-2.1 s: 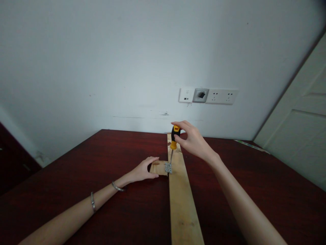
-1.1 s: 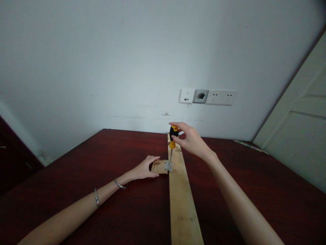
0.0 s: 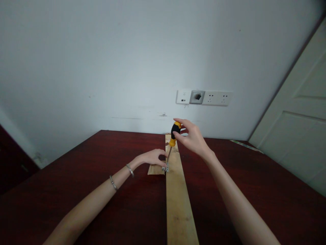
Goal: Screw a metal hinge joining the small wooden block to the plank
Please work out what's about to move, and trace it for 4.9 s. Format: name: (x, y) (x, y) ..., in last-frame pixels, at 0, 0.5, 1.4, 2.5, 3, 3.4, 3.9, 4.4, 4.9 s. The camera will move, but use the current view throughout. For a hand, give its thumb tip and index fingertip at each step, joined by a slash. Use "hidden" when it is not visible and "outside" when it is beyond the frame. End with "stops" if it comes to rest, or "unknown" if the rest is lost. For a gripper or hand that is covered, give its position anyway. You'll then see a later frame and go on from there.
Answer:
yellow and black screwdriver: (174, 137) (185, 132) (186, 135) (188, 133) (186, 135) (186, 136) (187, 135) (189, 134) (193, 130)
small silver screw: (167, 165) (167, 165) (167, 165) (154, 148) (109, 148) (103, 156) hidden hidden hidden
left hand: (166, 168)/(170, 161) (167, 166)/(168, 165) (169, 165)/(169, 166) (153, 147)/(154, 148) (108, 146)/(109, 148) (102, 154)/(103, 156) (104, 156)/(104, 157) (105, 156)/(104, 157) (112, 118)/(110, 118)
right hand: (176, 133)/(172, 120) (186, 125)/(186, 114) (186, 127)/(186, 117) (187, 126)/(187, 116) (184, 127)/(185, 118) (185, 128)/(186, 118) (186, 127)/(187, 118) (188, 125)/(190, 116) (193, 122)/(198, 108)

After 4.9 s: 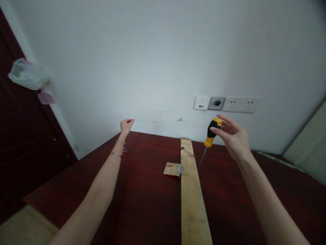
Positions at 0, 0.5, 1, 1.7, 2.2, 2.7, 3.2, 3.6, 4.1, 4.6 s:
yellow and black screwdriver: (211, 136) (205, 140) (198, 143) (192, 145) (192, 146) (191, 146) (190, 147) stops
left hand: (135, 120)/(134, 120) (171, 141)/(170, 138) (175, 176)/(182, 160) (175, 178)/(179, 161) (176, 178)/(179, 165) stops
right hand: (211, 128)/(216, 115) (206, 133)/(209, 123) (201, 137)/(203, 127) (194, 140)/(197, 130) (193, 141)/(196, 130) (192, 141)/(194, 130) (191, 142)/(194, 131) (191, 143)/(193, 131) (191, 142)/(193, 130) (188, 144)/(190, 131)

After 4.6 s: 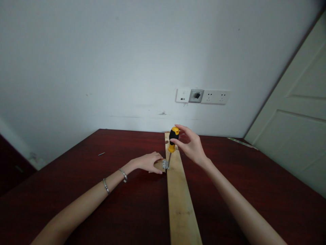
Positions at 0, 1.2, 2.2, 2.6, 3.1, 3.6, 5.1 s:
right hand: (172, 140)/(174, 125) (168, 142)/(169, 130) (170, 139)/(167, 126) (170, 139)/(167, 131) (174, 139)/(166, 129) (174, 138)/(166, 128) (173, 136)/(169, 126)

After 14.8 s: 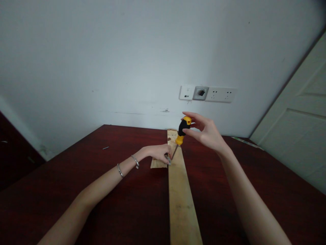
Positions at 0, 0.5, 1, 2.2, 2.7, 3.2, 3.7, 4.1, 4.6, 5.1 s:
yellow and black screwdriver: (181, 135) (189, 131) (190, 131) (190, 131) (187, 133) (188, 133) (188, 131) (183, 131) (177, 130) (177, 132)
small silver screw: (170, 162) (170, 163) (170, 163) (90, 150) (84, 159) (105, 148) stops
left hand: (170, 165)/(172, 162) (169, 164)/(171, 164) (170, 163)/(171, 164) (97, 146)/(98, 146) (98, 155)/(96, 154) (96, 156)/(92, 154) (139, 136)/(140, 134) (165, 154)/(166, 150) (160, 173)/(165, 155) (161, 174)/(164, 153)
right hand: (185, 130)/(182, 114) (191, 126)/(190, 110) (193, 125)/(192, 110) (193, 124)/(192, 111) (190, 127)/(189, 113) (190, 127)/(189, 114) (188, 124)/(188, 110) (182, 124)/(183, 112) (177, 125)/(178, 112) (177, 127)/(177, 114)

